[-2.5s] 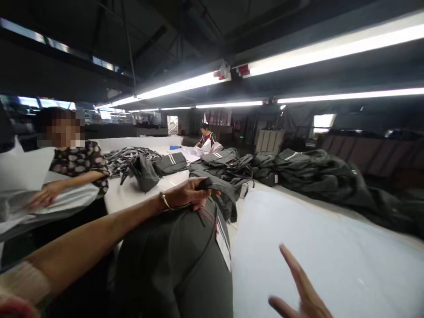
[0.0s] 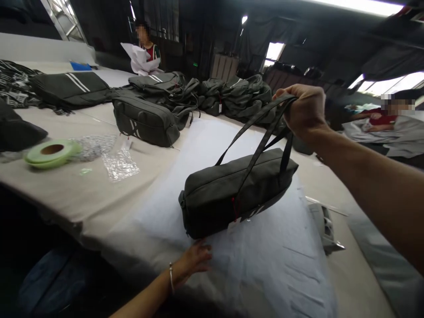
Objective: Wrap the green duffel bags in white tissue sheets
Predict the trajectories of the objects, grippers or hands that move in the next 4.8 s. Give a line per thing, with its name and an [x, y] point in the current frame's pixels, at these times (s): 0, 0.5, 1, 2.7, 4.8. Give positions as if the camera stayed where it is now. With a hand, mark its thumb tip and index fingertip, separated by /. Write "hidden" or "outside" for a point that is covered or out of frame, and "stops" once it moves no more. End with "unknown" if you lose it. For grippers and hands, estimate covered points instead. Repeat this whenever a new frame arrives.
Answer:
green duffel bag with white stripes and tag: [237, 192] [232, 183] [228, 174] hidden [230, 184]
left hand: [205, 250]/[209, 239] [202, 204]/[206, 204] [201, 199]/[205, 200] [174, 183]/[177, 173] [176, 164]/[177, 163]

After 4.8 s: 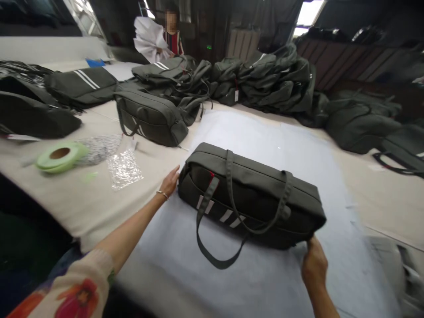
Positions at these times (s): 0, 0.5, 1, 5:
green duffel bag with white stripes and tag: [248, 198] [259, 206] [232, 193] [232, 193]
white tissue sheet: [265, 159] [265, 159] [265, 159] [260, 149]
left hand: [181, 172]/[184, 169] [179, 193]/[182, 184] [175, 181]/[177, 173] [208, 136]/[206, 142]

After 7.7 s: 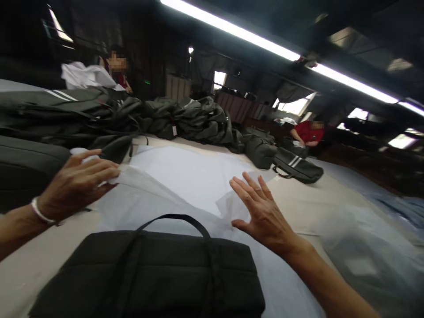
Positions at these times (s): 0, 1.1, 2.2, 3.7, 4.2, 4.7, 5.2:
white tissue sheet: [182, 196] [165, 290] [157, 293] [145, 285] [145, 280] [138, 278] [142, 267]
right hand: [232, 218]/[231, 184] outside outside/[331, 316] [266, 284]/[249, 277] [264, 269]/[259, 277] [260, 262]/[256, 268] [243, 241]/[239, 246]

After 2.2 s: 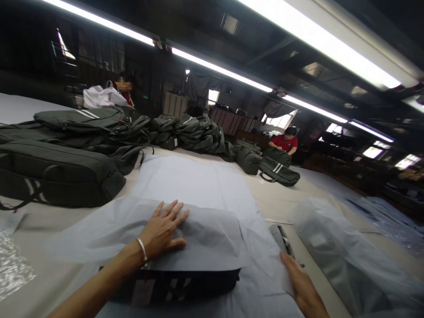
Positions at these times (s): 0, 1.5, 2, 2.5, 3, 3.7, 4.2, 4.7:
white tissue sheet: [182, 234] [173, 235] [173, 231] [169, 230] [169, 227] [180, 227] [182, 229] [171, 232]
left hand: [184, 243]/[188, 214] [225, 255]/[229, 230] [227, 254]/[229, 231] [232, 233]/[233, 223] [224, 243]/[227, 232] [222, 246]/[224, 239] [231, 232]/[230, 232] [232, 216]/[230, 200]
right hand: [284, 250]/[284, 253] [245, 232]/[235, 230] [243, 223]/[240, 228] [240, 217]/[239, 222] [231, 208]/[229, 211] [230, 253]/[226, 233] [225, 208]/[230, 219] [229, 207]/[230, 207]

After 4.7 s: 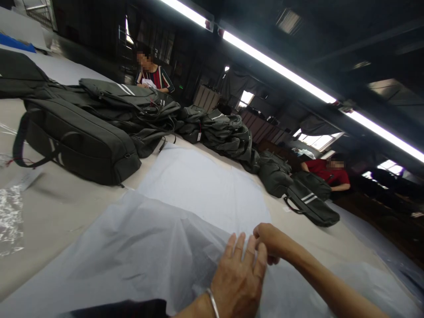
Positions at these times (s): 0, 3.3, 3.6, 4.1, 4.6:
white tissue sheet: [172, 256] [199, 261] [192, 278] [201, 265] [200, 275]
left hand: [267, 279]/[266, 247] [115, 263]/[125, 256] [95, 272]/[99, 275] unknown
right hand: [256, 247]/[257, 249] [216, 312]/[221, 278] outside/[218, 283] outside/[219, 285] outside/[220, 282]

